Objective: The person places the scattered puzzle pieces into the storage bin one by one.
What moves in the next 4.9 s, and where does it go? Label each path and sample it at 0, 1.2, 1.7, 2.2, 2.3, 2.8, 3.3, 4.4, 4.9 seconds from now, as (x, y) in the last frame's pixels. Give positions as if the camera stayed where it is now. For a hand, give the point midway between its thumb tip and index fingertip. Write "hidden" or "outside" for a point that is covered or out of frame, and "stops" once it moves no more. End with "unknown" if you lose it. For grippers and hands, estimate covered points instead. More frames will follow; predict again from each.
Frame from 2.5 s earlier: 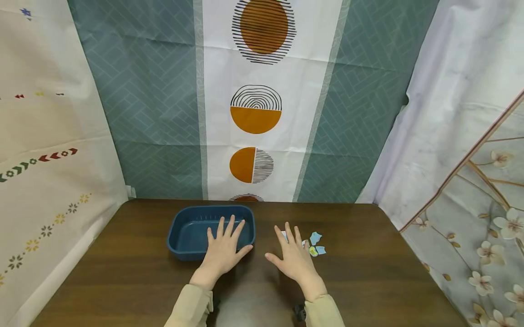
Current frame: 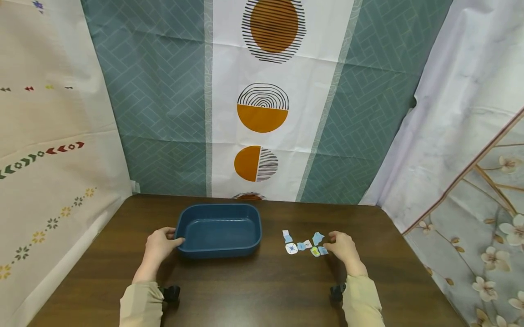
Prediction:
light blue irregular puzzle piece: (318, 238) (317, 237) (319, 237) (316, 238) (317, 239) (318, 242) (312, 230) (237, 208) (214, 218)
left hand: (176, 236) (184, 236) stops
right hand: (325, 240) (317, 241) (316, 241) (320, 241) (322, 241) (323, 244) (317, 232) (243, 207) (218, 218)

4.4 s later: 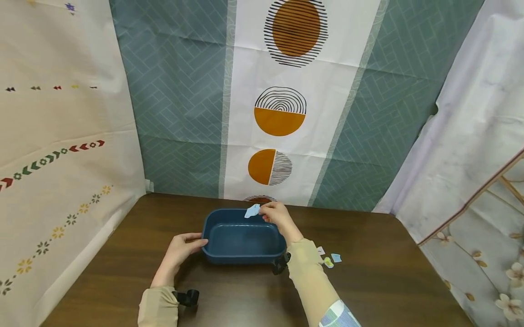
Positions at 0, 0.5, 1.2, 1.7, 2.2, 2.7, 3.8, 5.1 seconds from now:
light blue irregular puzzle piece: (252, 211) (229, 220) (223, 228) stops
right hand: (257, 210) (232, 220) (225, 230) (224, 230) (225, 230) (226, 226) (295, 213) (296, 240)

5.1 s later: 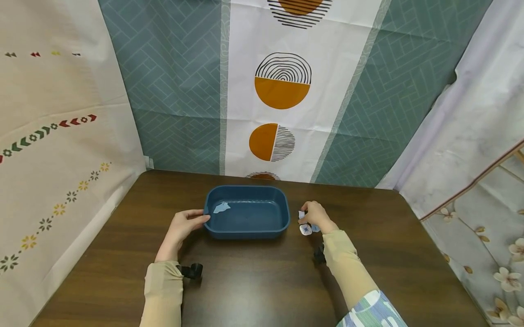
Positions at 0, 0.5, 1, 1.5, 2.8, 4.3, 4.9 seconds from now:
blue and pink rectangular puzzle piece: (302, 216) (304, 218) (307, 219) (301, 203) (244, 197) (239, 204) (239, 206)
right hand: (298, 217) (302, 215) (308, 216) (305, 200) (247, 198) (243, 205) (244, 205)

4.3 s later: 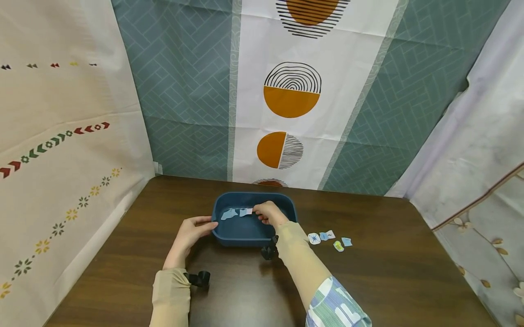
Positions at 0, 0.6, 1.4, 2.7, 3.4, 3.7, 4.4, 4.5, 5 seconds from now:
right hand: (250, 212) (251, 212) (262, 201) (319, 217) (324, 233) (325, 235) (326, 238) stops

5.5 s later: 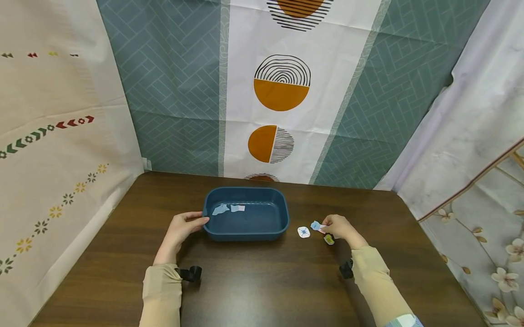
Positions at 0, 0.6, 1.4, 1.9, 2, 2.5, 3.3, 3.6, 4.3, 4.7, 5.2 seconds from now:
blue and pink knobbed puzzle piece: (318, 226) (320, 223) (297, 196) (274, 194) (269, 195) (258, 204) (255, 208) stops
right hand: (321, 230) (323, 225) (299, 198) (276, 193) (272, 194) (259, 202) (258, 209) (259, 209) (261, 205) (265, 203) (279, 202)

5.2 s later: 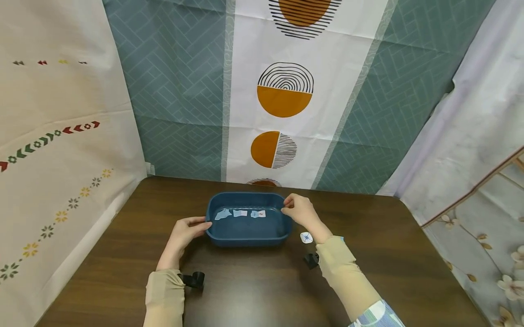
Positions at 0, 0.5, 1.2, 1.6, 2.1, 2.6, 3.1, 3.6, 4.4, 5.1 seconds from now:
round white puzzle piece with blue star: (306, 237) (306, 237) (306, 237) (305, 237) (305, 240) (305, 241) (307, 241) (309, 242) (309, 228) (289, 207)
right hand: (282, 208) (297, 212) (304, 227) (305, 236) (305, 240) (305, 242) (306, 241) (308, 240) (310, 226) (290, 206)

